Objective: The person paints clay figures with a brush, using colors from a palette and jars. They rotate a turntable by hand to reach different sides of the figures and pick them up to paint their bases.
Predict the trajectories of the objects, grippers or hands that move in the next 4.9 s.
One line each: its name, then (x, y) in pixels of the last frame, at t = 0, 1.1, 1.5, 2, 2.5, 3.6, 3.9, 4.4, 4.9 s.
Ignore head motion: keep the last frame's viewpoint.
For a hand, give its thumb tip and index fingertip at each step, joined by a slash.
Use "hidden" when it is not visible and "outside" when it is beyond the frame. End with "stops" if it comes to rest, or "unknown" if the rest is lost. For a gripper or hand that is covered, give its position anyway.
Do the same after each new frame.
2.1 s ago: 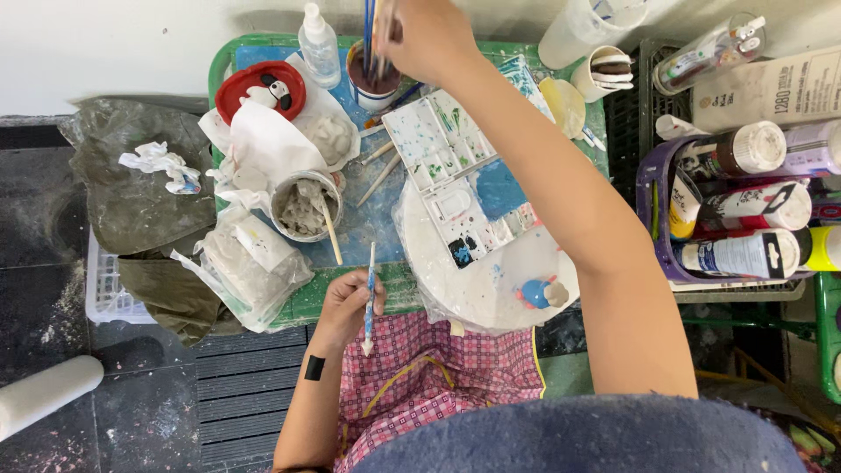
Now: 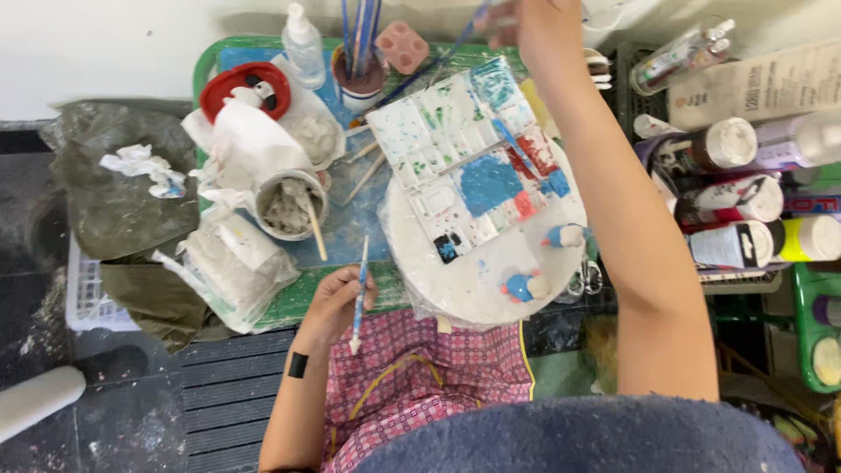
thin blue paintbrush: (470, 26) (661, 196) (653, 185) (702, 273) (650, 327) (566, 317) stops
paint-crusted blue and white brush: (360, 294) (350, 292) (351, 290) (353, 288) (359, 290) (485, 323) stops
left hand: (361, 276)/(373, 280) (346, 285)/(357, 285) (348, 281)/(359, 282) (350, 276)/(360, 278) (356, 277)/(365, 276) (483, 331)/(491, 323) stops
right hand: outside (655, 191)/(650, 190) (650, 177)/(646, 182) (715, 263)/(715, 271) (666, 331)/(653, 327) (565, 310)/(559, 309) stops

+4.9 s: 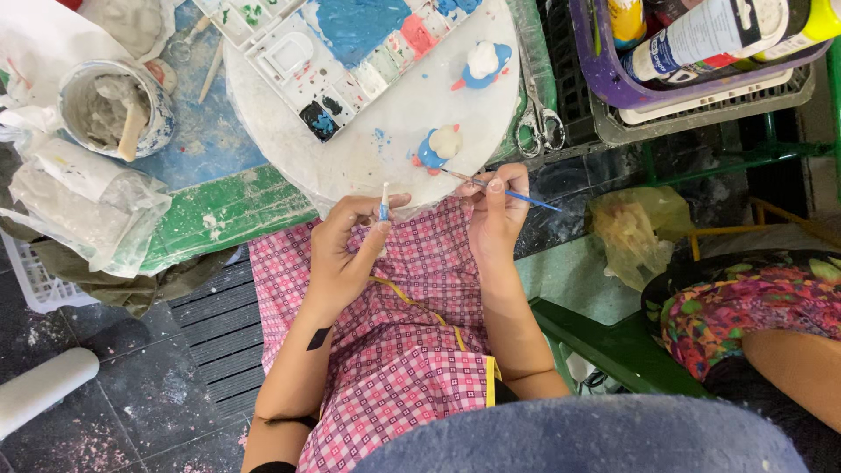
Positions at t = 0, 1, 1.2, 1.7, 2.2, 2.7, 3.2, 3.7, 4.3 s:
thin blue paintbrush: (501, 191) (501, 189) (501, 189) (503, 189) (502, 191) (502, 193) (532, 195) stops
paint-crusted blue and white brush: (384, 210) (383, 210) (384, 210) (385, 210) (381, 210) (381, 211) (297, 149) (298, 50) (294, 53)
left hand: (385, 220)/(392, 207) (385, 221)/(390, 208) (384, 221)/(390, 207) (384, 222)/(390, 207) (383, 222)/(389, 208) (381, 224)/(388, 208) (303, 160)/(291, 149) (306, 60)/(294, 43) (410, 214)/(405, 129)
right hand: (498, 180)/(498, 183) (499, 180)/(497, 182) (497, 180)/(496, 182) (497, 179)/(497, 181) (499, 182)/(498, 184) (497, 182)/(497, 185) (534, 183)/(529, 189) stops

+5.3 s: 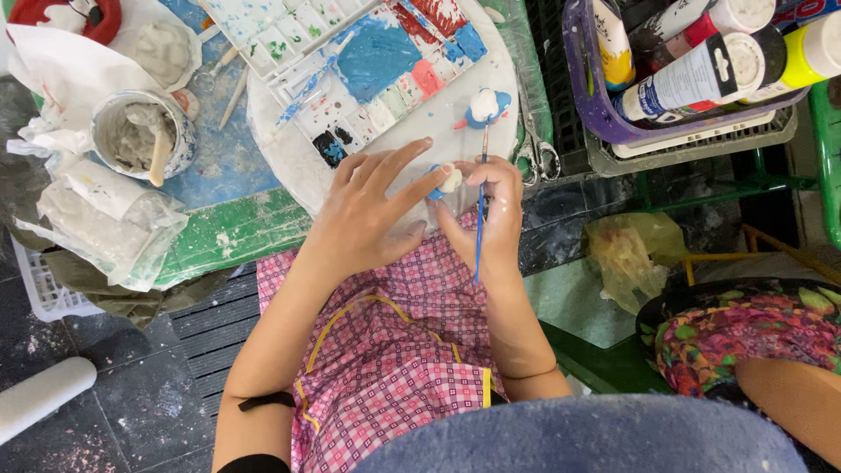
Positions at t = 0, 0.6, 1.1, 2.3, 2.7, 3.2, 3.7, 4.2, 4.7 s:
thin blue paintbrush: (481, 210) (486, 216) (512, 183) (515, 228) (516, 231) (525, 232) (537, 196) stops
blue clay figure with cream head: (442, 181) (426, 188) (408, 189) (403, 193) (403, 195) (398, 197) (405, 201) (404, 198) (404, 193)
left hand: (416, 230)/(446, 169) (420, 209)/(420, 160) (413, 215)/(397, 156) (427, 226)/(388, 171) (426, 226)/(388, 173) (422, 225)/(385, 183) (419, 222)/(403, 172) (424, 221)/(402, 165) (420, 215)/(392, 163)
right hand: (437, 204)/(471, 180) (442, 212)/(475, 176) (495, 162)/(497, 170) (471, 225)/(477, 216) (475, 224)/(481, 216) (487, 228)/(489, 217) (520, 191)/(509, 193) (521, 185)/(506, 184) (511, 189)/(503, 188)

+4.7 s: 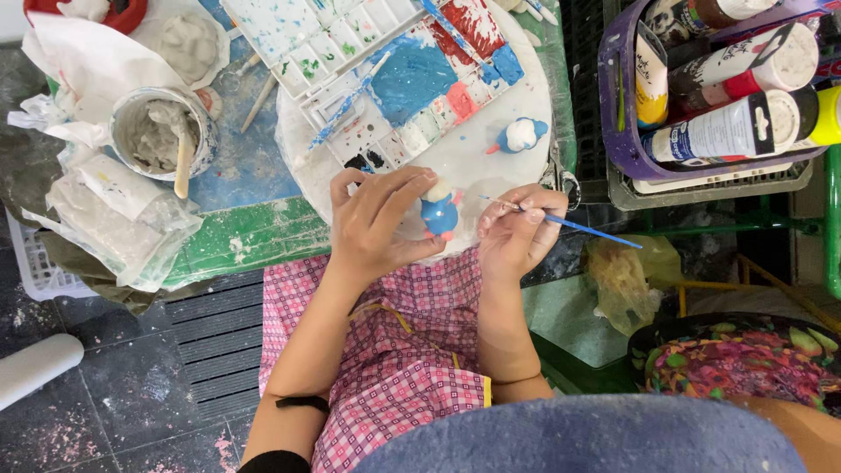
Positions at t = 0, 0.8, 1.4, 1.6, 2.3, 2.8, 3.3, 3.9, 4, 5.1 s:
thin blue paintbrush: (562, 222) (569, 222) (537, 268) (535, 277) (531, 286) (528, 288) (527, 288) (528, 286) (528, 286) (678, 208)
left hand: (446, 229)/(427, 178) (443, 234)/(423, 179) (449, 235)/(424, 187) (450, 241)/(423, 190) stops
right hand: (538, 211)/(529, 207) (553, 184)/(578, 183) (492, 254)/(489, 241) (487, 257)/(487, 244) (483, 263)/(484, 248) (480, 261)/(483, 248) (478, 265)/(480, 250) (481, 260)/(482, 249) (481, 261)/(481, 249) (628, 163)/(622, 159)

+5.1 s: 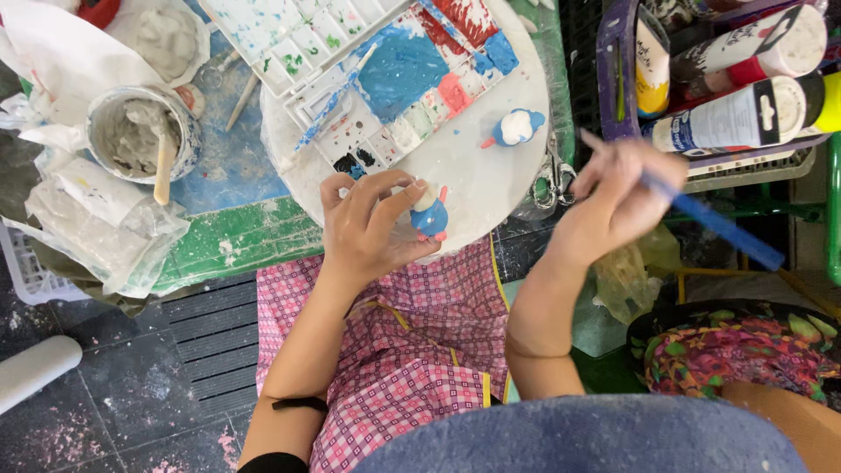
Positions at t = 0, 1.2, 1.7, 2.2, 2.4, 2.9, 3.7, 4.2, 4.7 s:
thin blue paintbrush: (683, 201) (590, 26) (627, 31) (659, 51) (629, 221) (531, 238) stops
right hand: (631, 154)/(625, 151) (538, 42)/(539, 43) (566, 40)/(568, 45) (607, 42)/(610, 49) (593, 188)/(574, 191) (492, 233)/(492, 225) (492, 233)/(490, 226) (502, 233)/(498, 226) (494, 236)/(491, 228)

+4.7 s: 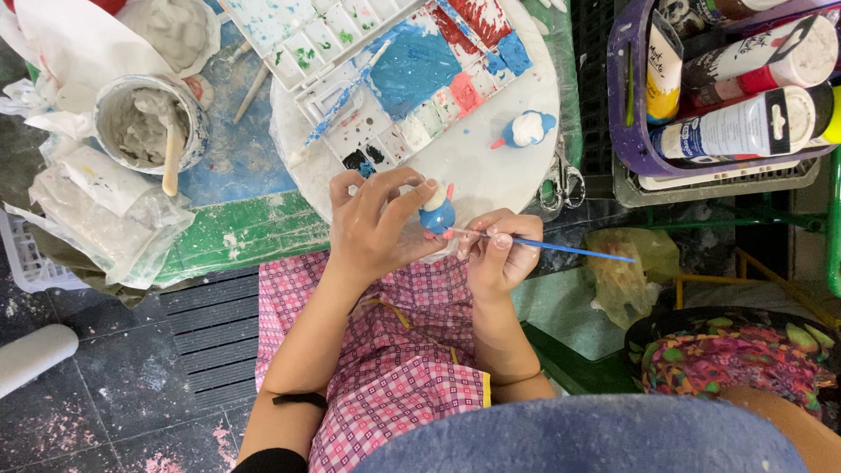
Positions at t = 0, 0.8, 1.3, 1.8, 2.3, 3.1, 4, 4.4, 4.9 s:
thin blue paintbrush: (540, 244) (509, 295) (535, 277) (515, 189) (463, 144) (555, 212) (577, 127) (586, 125) (610, 155)
blue clay figure with cream head: (436, 212) (442, 203) (417, 219) (330, 227) (321, 236) (341, 230) (376, 234) (377, 235) (385, 237)
blue clay figure with white head: (527, 129) (527, 129) (527, 129) (527, 129) (527, 129) (527, 129) (521, 129) (527, 127) (591, 136)
left hand: (453, 234)/(430, 186) (453, 220)/(432, 174) (436, 234)/(406, 192) (351, 239)/(309, 207) (342, 242)/(294, 205) (363, 246)/(308, 192) (397, 256)/(348, 203) (397, 258)/(352, 202) (401, 257)/(362, 204)
right hand: (506, 236)/(502, 227) (500, 268)/(504, 254) (517, 246)/(510, 217) (492, 223)/(498, 141) (462, 202)/(455, 125) (515, 219)/(522, 211) (504, 152)/(573, 93) (511, 144)/(579, 94) (592, 155)/(589, 99)

